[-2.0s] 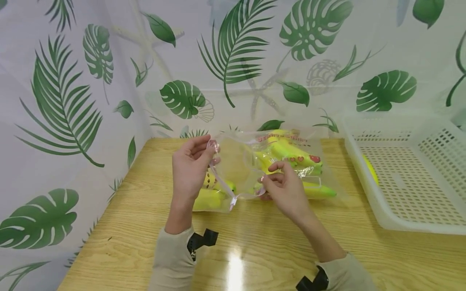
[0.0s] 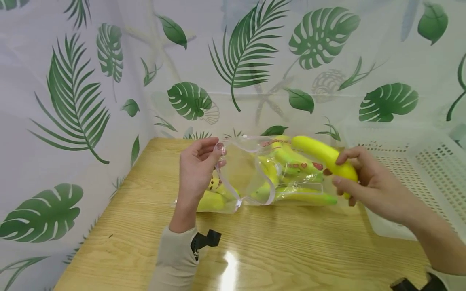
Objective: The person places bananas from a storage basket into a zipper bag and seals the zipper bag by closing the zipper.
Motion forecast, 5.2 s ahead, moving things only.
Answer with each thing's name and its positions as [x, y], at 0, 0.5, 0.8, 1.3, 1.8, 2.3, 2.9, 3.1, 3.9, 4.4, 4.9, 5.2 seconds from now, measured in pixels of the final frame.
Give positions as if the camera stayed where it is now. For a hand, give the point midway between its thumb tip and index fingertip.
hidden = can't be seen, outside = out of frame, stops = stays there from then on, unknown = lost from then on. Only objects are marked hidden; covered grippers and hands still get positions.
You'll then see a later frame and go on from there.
yellow banana: [325, 155] [283, 180] [271, 195] [264, 193] [252, 187] [235, 171] hidden hidden hidden hidden hidden hidden
clear zipper bag with red print: [224, 179] [221, 181] [222, 181] [223, 179] [223, 180] [218, 176] [219, 159] [224, 166] [222, 179] [224, 182] [231, 187] [241, 185]
left hand: [229, 146] [228, 145] [228, 145] [228, 145] [229, 145] [217, 134] [187, 133] [187, 126] [195, 126] [187, 125] [264, 147] [220, 138]
right hand: [335, 169] [292, 196] [273, 196] [274, 193] [269, 191] [256, 166] [241, 119] [238, 125] [265, 151] [275, 150] [274, 148] [294, 145]

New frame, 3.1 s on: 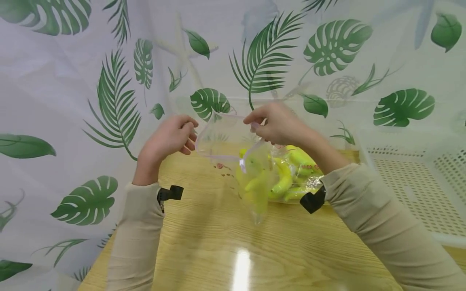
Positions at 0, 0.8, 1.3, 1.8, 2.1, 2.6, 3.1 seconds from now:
clear zipper bag with red print: [242, 164] [240, 176] [242, 178] [249, 183] [258, 182] [245, 183] [221, 159]
left hand: [209, 127] [216, 128] [209, 127] [279, 147] [239, 139] [204, 140] [190, 113]
right hand: [255, 127] [280, 151] [289, 150] [289, 148] [308, 146] [285, 169] [254, 166]

